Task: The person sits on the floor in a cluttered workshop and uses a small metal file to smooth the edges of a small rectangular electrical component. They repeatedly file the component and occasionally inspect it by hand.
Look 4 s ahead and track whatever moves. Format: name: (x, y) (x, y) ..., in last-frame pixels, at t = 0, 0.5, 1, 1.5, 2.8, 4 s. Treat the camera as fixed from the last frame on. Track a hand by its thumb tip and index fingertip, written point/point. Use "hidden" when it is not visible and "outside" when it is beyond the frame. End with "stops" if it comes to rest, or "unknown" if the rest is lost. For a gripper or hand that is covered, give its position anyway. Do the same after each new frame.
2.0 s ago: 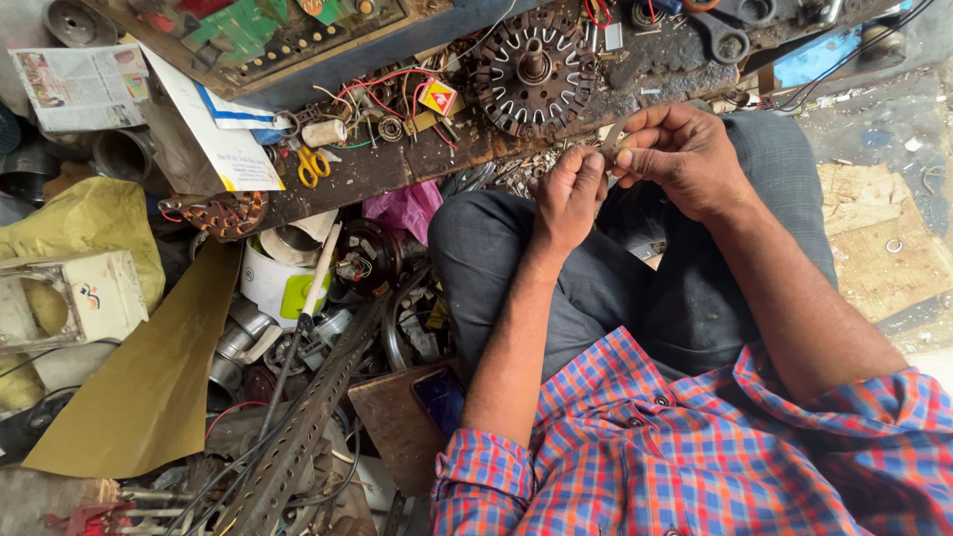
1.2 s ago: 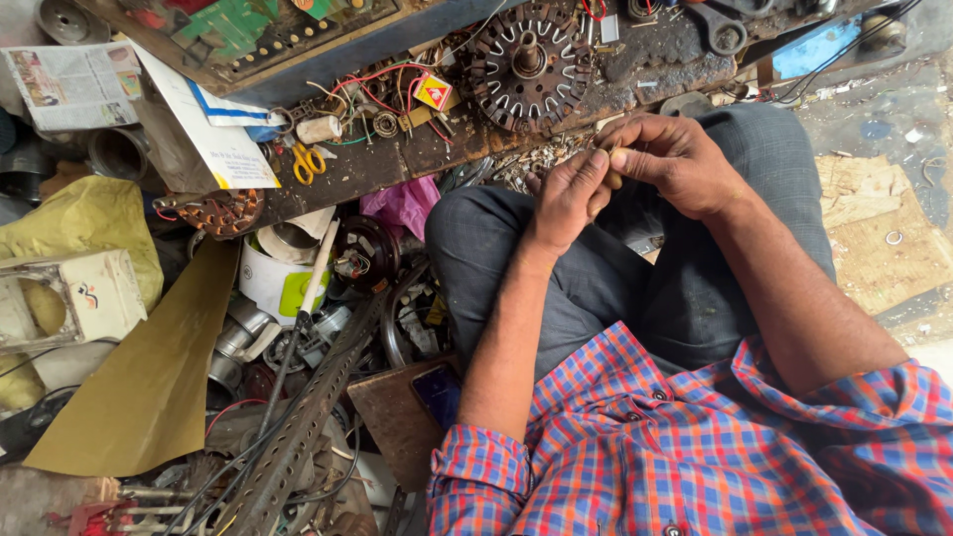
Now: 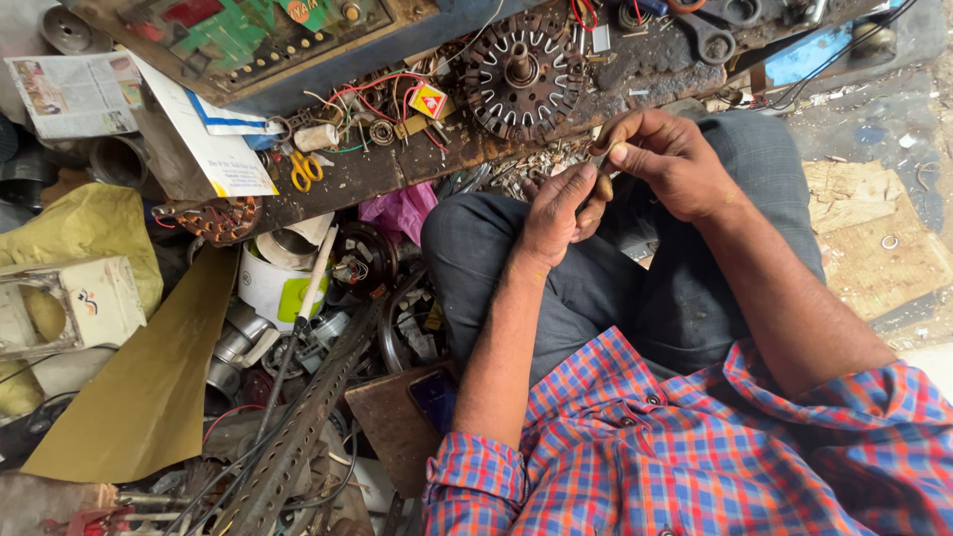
thin short wire piece: (606, 155) hidden hidden hidden hidden (639, 161)
left hand: (587, 166)/(605, 195) (600, 155)/(609, 180) (599, 152)/(609, 185) (591, 152)/(605, 179) (600, 154)/(610, 184) (611, 174)/(614, 205)
right hand: (614, 151)/(610, 148) (609, 164)/(600, 160) (618, 168)/(606, 155) (618, 169)/(603, 162) (621, 150)/(617, 154) (649, 139)/(641, 138)

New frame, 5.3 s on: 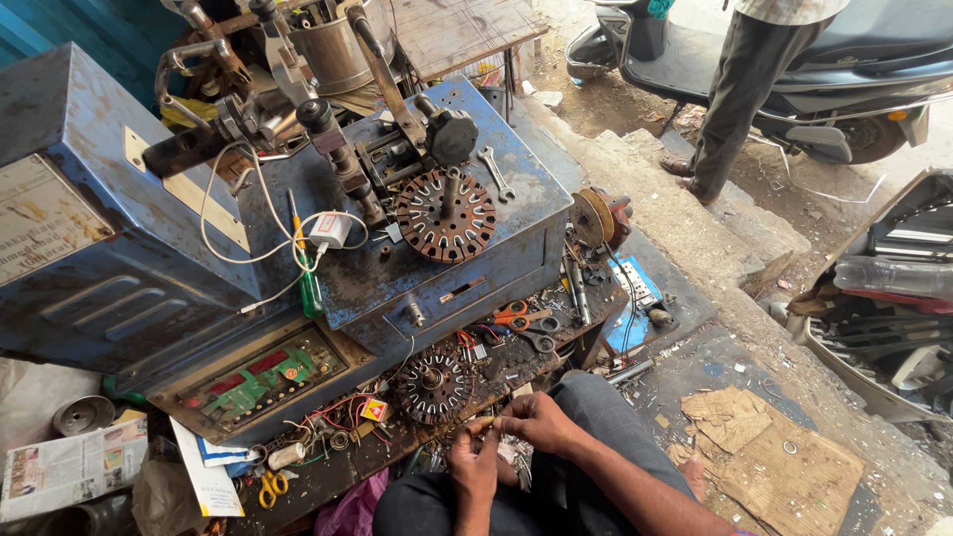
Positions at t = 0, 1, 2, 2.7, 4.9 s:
small flat metal file blade: (474, 433) (467, 432) (463, 424) (463, 423) outside
left hand: (497, 426)/(492, 422) (493, 431)/(490, 422) (488, 428)/(487, 423) (487, 428)/(487, 424) outside

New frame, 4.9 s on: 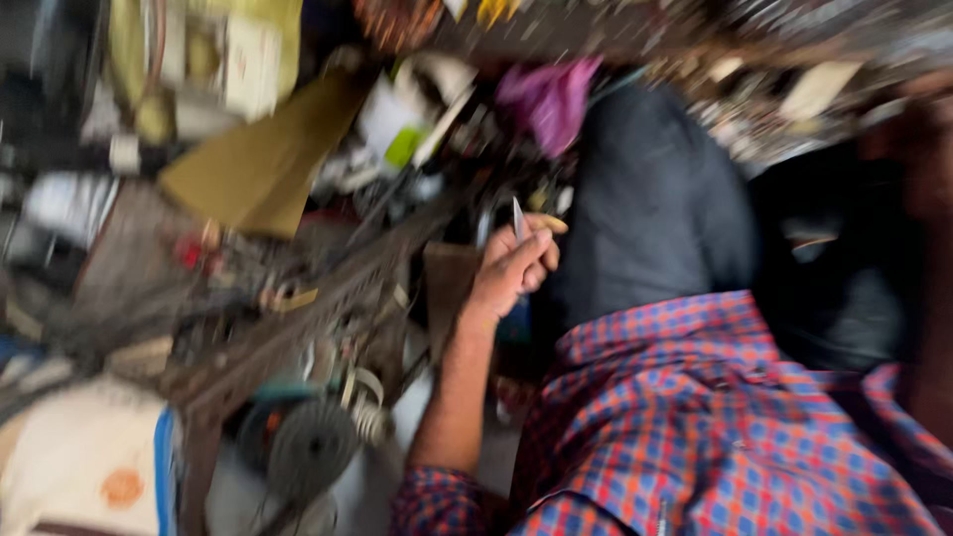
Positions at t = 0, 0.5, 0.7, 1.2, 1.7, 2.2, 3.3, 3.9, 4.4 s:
small flat metal file blade: (520, 222) (478, 286) (463, 308) (431, 356) (673, 228) (695, 239) (681, 226) (700, 203) (691, 203)
left hand: (536, 245)/(551, 241) (487, 398)/(472, 385) (486, 412)/(471, 407) (445, 361)/(459, 364) (658, 218)/(702, 234) (696, 229)/(704, 233) (701, 230)/(702, 230) (707, 225)/(719, 229) (701, 220)/(719, 231)

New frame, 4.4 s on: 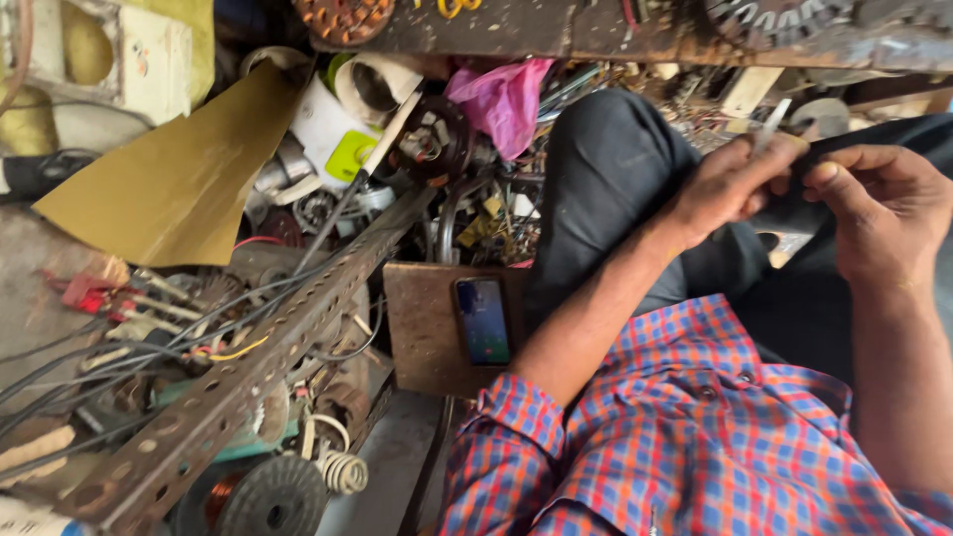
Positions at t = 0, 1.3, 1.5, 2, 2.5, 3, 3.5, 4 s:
small flat metal file blade: (770, 127) (743, 168) (742, 162) (741, 165) (740, 155) (762, 170) (744, 176) (755, 165)
thin short wire piece: hidden (804, 163) (798, 158) (803, 161) (794, 155) (855, 170) (838, 159) (860, 168)
left hand: (783, 150)/(798, 165) (793, 177)/(791, 165) (786, 168)/(786, 166) (788, 182)/(794, 153) (782, 181)/(791, 120) (789, 182)/(812, 143) (789, 189)/(795, 166) (793, 177)/(808, 128)
right hand: (823, 172)/(831, 176) (809, 169)/(823, 157) (807, 172)/(819, 157) (810, 169)/(822, 153) (802, 179)/(811, 165) (811, 176)/(807, 168) (852, 160)/(855, 152) (814, 167)/(799, 159)

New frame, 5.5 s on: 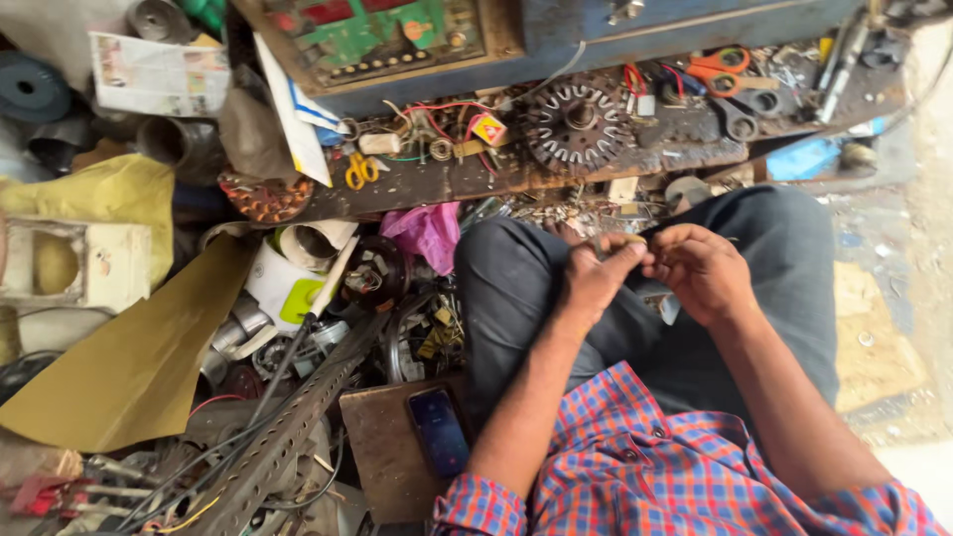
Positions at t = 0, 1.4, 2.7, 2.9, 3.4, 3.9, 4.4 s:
small flat metal file blade: (603, 250) (655, 239) (649, 247) (649, 246) (651, 247) stops
thin short wire piece: (677, 246) (668, 222) (663, 235) (663, 235) (666, 239) (663, 243) (661, 245)
right hand: (673, 243)/(662, 236) (683, 228)/(673, 219) (678, 232)/(667, 232) stops

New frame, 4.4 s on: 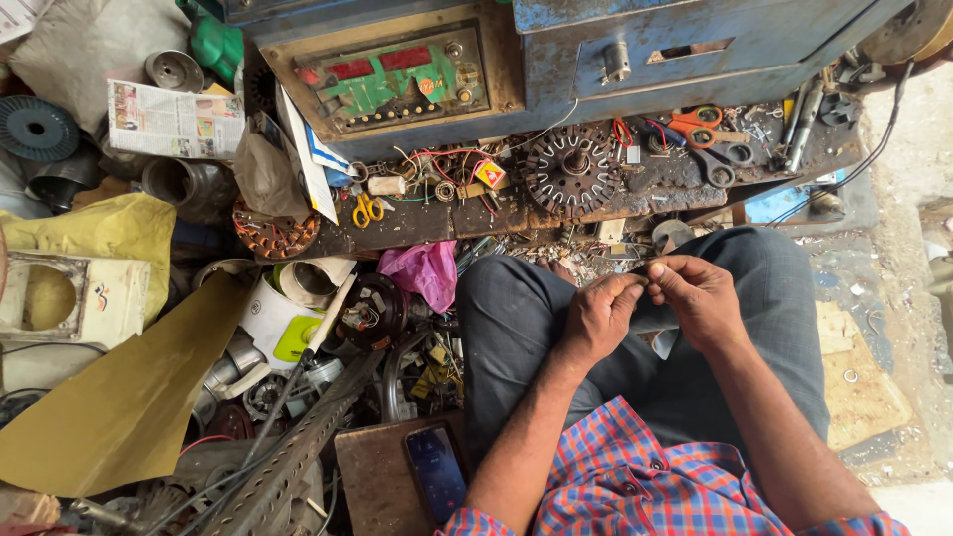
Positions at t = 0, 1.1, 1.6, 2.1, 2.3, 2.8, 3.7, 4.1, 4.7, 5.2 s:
small flat metal file blade: (640, 284) (637, 282) (642, 279) (608, 251) (615, 252) (627, 246) (584, 272) (590, 271) (598, 268) (604, 266)
thin short wire piece: (648, 277) (644, 277) (646, 271) (691, 262) (697, 280) (697, 280) hidden hidden hidden hidden
small coil of solder wire: (657, 144) (657, 144) (657, 144) (657, 144) (657, 144) (658, 147) (621, 245) (560, 222) (439, 163) (439, 163)
left hand: (639, 284)/(641, 278) (640, 285)/(642, 290) (645, 285)/(645, 286) (611, 262)/(619, 268) (619, 265)/(623, 271) (629, 265)/(631, 274) (630, 271)/(603, 230) (571, 235)/(552, 217) (504, 197)/(496, 188) (626, 262)/(621, 248)
right hand: (659, 268)/(653, 267) (654, 272)/(646, 274) (665, 265)/(654, 265) (701, 229)/(693, 233) (668, 180)/(666, 182) (650, 153)/(658, 149) (652, 235)/(643, 253) (663, 235)/(646, 247) (675, 218)/(646, 225) (679, 203)/(613, 219)

